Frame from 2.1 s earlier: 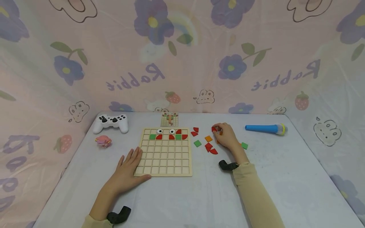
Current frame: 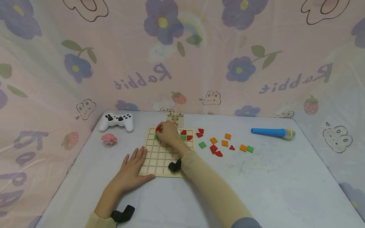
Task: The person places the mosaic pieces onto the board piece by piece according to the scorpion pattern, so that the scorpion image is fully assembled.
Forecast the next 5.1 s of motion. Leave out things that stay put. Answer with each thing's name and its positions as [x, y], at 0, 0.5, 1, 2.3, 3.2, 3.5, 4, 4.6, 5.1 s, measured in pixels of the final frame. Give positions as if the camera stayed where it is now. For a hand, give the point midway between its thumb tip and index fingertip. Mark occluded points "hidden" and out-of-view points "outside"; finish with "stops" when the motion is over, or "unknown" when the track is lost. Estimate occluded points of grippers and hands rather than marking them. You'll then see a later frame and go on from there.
right hand: [158, 130] [158, 130] [162, 124] [205, 135] [205, 134] [203, 136] [204, 135] [204, 134] [206, 129]

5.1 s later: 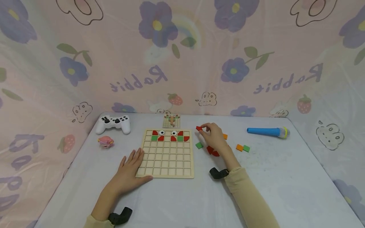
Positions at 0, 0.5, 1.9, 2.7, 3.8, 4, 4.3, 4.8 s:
red quarter-circle tile: [198, 129] [190, 124] [148, 135] stops
right hand: [202, 130] [192, 125] [150, 136] [150, 137] [158, 130] [169, 130] [189, 134] [213, 131]

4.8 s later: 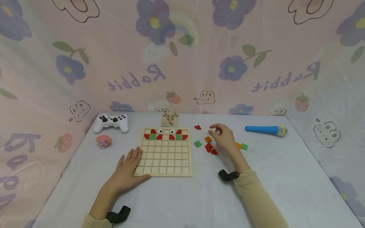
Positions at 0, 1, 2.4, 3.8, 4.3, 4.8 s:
green square tile: [197, 144] [197, 144] [197, 144] [170, 134] [158, 137] [159, 143]
right hand: [211, 130] [202, 142] [200, 145] [173, 135] [160, 140] [161, 144]

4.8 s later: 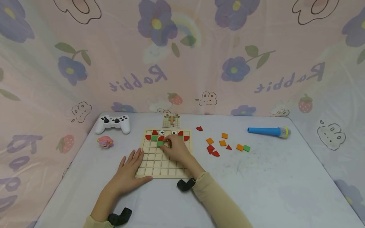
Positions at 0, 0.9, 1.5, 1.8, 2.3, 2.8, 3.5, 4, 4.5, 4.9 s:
red quarter-circle tile: [216, 154] [216, 154] [216, 154] [216, 154] [216, 154] [216, 154] [216, 154] [216, 154] [213, 150] [202, 144]
right hand: [163, 145] [162, 145] [162, 144] [162, 144] [163, 140] [203, 139] [218, 156] [219, 156] [217, 153] [205, 147]

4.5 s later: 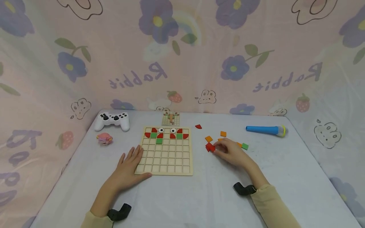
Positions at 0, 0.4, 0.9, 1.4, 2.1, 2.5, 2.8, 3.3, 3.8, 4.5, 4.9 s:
red quarter-circle tile: [212, 148] [201, 142] [175, 138] [160, 146] stops
right hand: [216, 151] [204, 145] [178, 140] [162, 148] [161, 149] [162, 149] [162, 148] [161, 148] [161, 148] [167, 144] [197, 135]

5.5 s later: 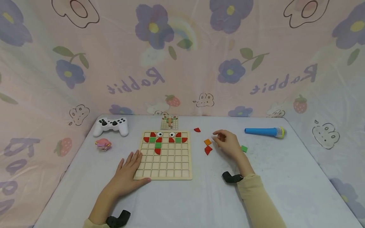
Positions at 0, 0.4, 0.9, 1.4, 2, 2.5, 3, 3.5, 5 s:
green square tile: [245, 149] [244, 149] [244, 148] [244, 148] [244, 148] [242, 142] [216, 137] [192, 142] [171, 145]
right hand: [216, 137] [234, 135] [246, 148] [248, 150] [248, 150] [246, 143] [219, 139] [195, 144] [174, 146]

